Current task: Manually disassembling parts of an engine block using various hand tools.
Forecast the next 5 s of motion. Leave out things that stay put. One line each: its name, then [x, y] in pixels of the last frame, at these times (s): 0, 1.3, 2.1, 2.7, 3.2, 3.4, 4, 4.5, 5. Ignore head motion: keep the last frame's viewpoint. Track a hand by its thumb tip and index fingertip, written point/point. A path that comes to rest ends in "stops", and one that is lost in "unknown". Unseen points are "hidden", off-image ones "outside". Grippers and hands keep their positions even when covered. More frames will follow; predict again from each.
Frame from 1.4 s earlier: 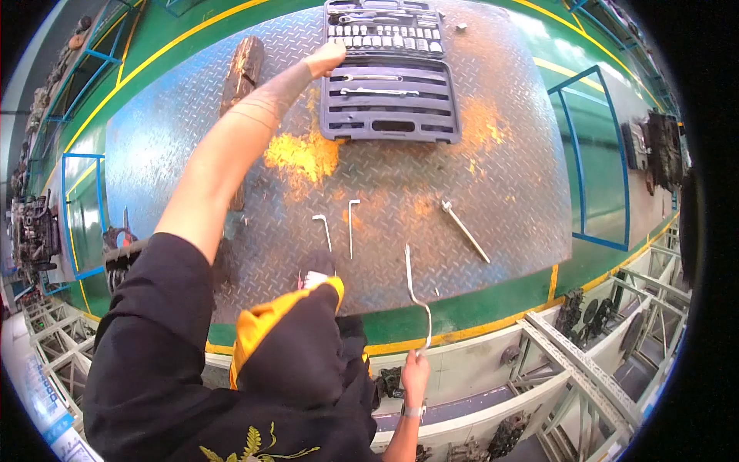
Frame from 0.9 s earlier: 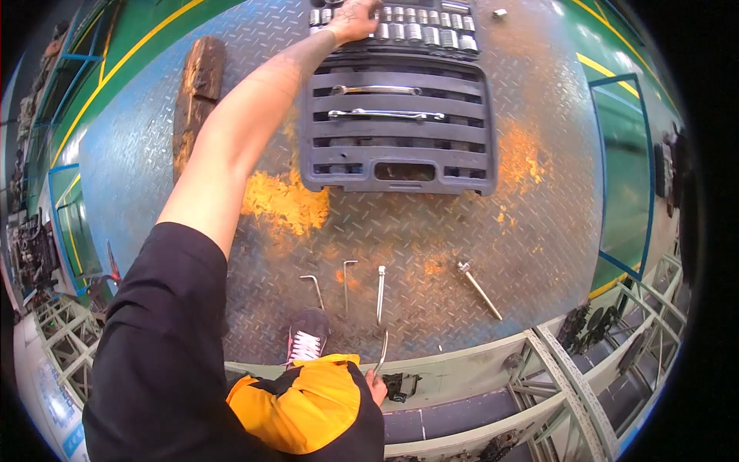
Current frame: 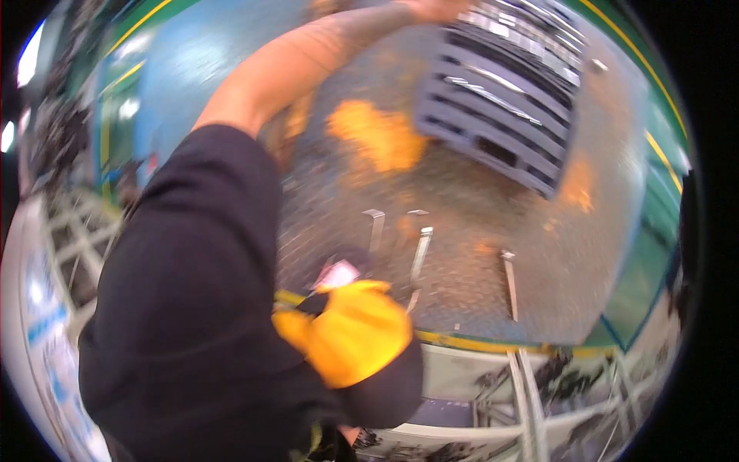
steel speed brace wrench: [413, 298] [425, 234] [398, 316] [397, 322] [397, 318] [396, 319] [397, 316] [408, 316] [419, 316]
chrome socket: hidden hidden hidden hidden hidden hidden [465, 12] [147, 235] [173, 251]
left hand: outside [179, 241]/[171, 228] outside [481, 15]/[479, 12] [465, 16]/[471, 7] [457, 22]/[462, 13] [473, 15]/[471, 11] [140, 237]/[145, 227] [172, 250]/[166, 249]
right hand: [396, 333]/[392, 341] [407, 317]/[404, 329] [372, 337]/[367, 344] [370, 345]/[366, 351] [373, 342]/[369, 350] [369, 341]/[366, 347] [367, 339]/[364, 346] [419, 337]/[415, 343] [428, 319]/[425, 327]

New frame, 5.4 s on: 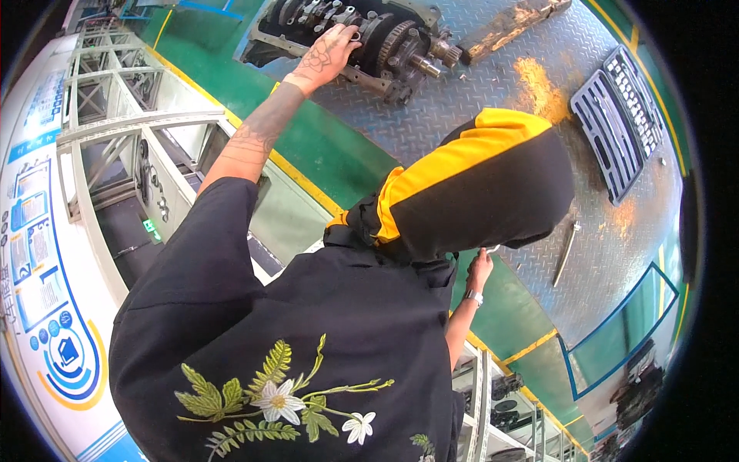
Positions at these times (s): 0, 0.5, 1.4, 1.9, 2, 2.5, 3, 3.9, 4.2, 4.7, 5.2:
steel speed brace wrench: [493, 247] [498, 246] [421, 31] [384, 21] [382, 22] [340, 14] outside [283, 22] outside hidden hidden
chrome socket: [356, 36] [349, 37] [323, 15] hidden hidden hidden hidden hidden hidden hidden hidden
left hand: [358, 43]/[357, 29] [360, 41]/[349, 33] [468, 43]/[438, 21] [434, 10]/[403, 6] [429, 9]/[398, 9] [411, 30]/[363, 28] outside/[419, 13] [375, 6]/[377, 22] outside outside outside
right hand: [485, 247]/[477, 255] [487, 249]/[479, 256] [487, 6]/[517, 21] unknown

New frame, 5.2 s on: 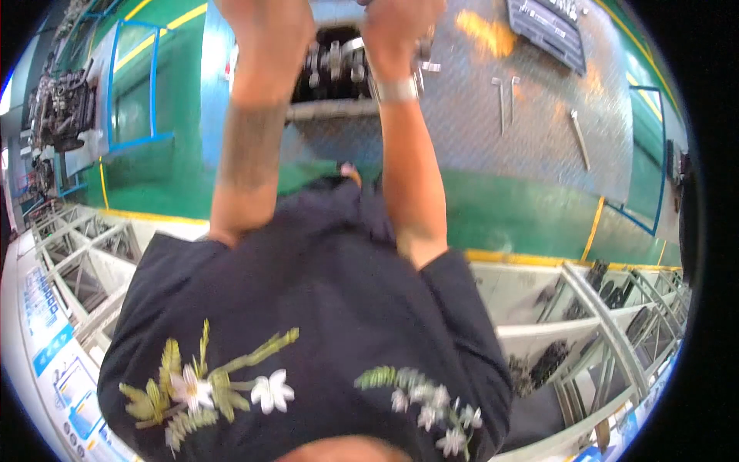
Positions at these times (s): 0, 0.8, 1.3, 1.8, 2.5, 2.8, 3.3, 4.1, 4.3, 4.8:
steel speed brace wrench: hidden [369, 20] outside outside [290, 82] outside [350, 79] [383, 14] [358, 4] [317, 48]
chrome socket: hidden hidden hidden hidden hidden hidden hidden [329, 73] [298, 69] [290, 56]
left hand: outside outside/[346, 3] outside outside/[294, 10] outside outside/[328, 23] [402, 114]/[386, 106] [488, 37]/[486, 34] [464, 46]/[471, 50] [347, 56]/[336, 57]
right hand: outside outside outside [270, 12]/[294, 12] [290, 118]/[319, 99] [301, 40]/outside unknown

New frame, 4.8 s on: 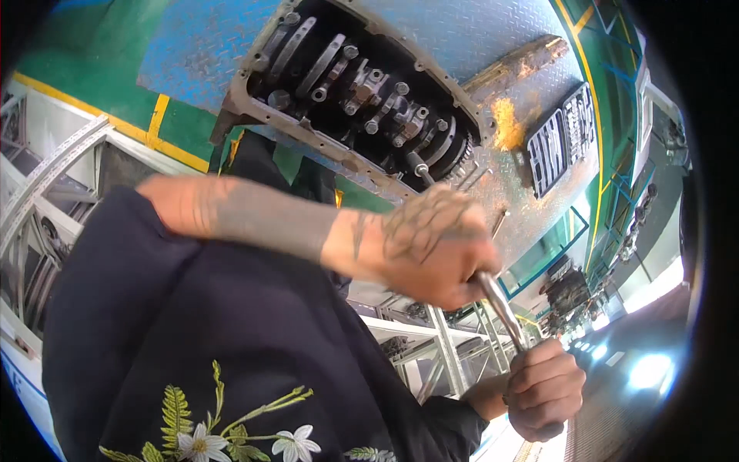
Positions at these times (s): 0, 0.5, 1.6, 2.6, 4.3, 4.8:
steel speed brace wrench: [468, 260] [452, 294] [579, 304] [452, 286] [514, 224] [517, 196]
chrome socket: [418, 166] [393, 216] hidden hidden hidden [447, 167]
left hand: [473, 286]/[465, 270] [479, 291]/[462, 292] [602, 316]/[599, 299] [447, 286]/[448, 281] [527, 152]/[514, 146] [546, 180]/[550, 155]
right hand: [556, 446]/[525, 415] [558, 422]/[550, 399] outside [492, 317]/[486, 317] [592, 328]/[579, 313] [668, 298]/[637, 285]

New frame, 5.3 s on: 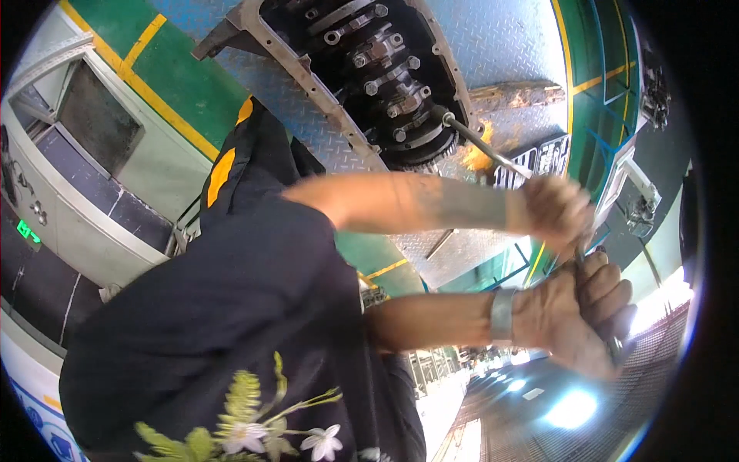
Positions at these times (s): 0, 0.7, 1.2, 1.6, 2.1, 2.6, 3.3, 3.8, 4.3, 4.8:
steel speed brace wrench: [548, 196] [575, 175] [493, 239] [506, 255] [567, 137] [508, 271] [542, 323] [483, 304] [459, 288] [450, 276]
chrome socket: [443, 117] [454, 132] [445, 121] [450, 134] hidden hidden [471, 164] [438, 262] [419, 233] [415, 224]
left hand: [565, 229]/[560, 216] [574, 191]/[570, 185] [515, 234]/[517, 228] [540, 225]/[532, 212] [562, 171]/[557, 165] [488, 237]/[507, 214] [430, 99]/[447, 90] [451, 114]/[464, 102] [459, 105]/[467, 91] [458, 106]/[469, 95]
right hand: [621, 351]/[591, 329] [614, 337]/[589, 340] [636, 311]/[615, 320] [635, 321]/[610, 325] [648, 287]/[629, 289] [641, 283]/[613, 296] [618, 377]/[580, 366] [549, 402]/[519, 390] [524, 392]/[491, 387] [517, 387]/[484, 380]

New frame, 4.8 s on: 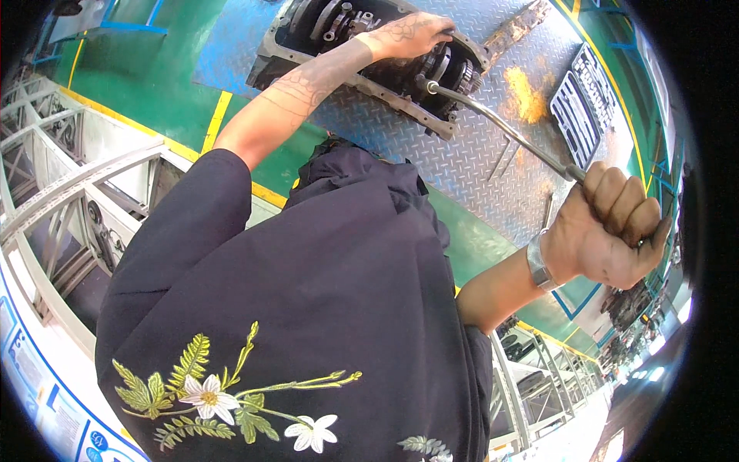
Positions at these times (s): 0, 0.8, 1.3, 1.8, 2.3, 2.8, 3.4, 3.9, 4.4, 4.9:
steel speed brace wrench: [502, 125] [517, 65] [478, 53] [443, 46] [421, 76] [503, 90] hidden hidden [514, 85] [561, 119]
chrome socket: [430, 87] [406, 72] hidden hidden hidden hidden hidden hidden hidden hidden
left hand: [449, 39]/[452, 28] [565, 92]/[559, 70] [511, 105]/[499, 103] [454, 35]/[442, 38] [439, 55]/[430, 51] [512, 86]/[500, 93] [513, 67]/[498, 68] [508, 54]/[499, 55] [522, 92]/[525, 74] [439, 100]/[457, 76]
right hand: [664, 224]/[625, 243] [657, 128]/[598, 150] outside/[434, 7] outside outside unknown

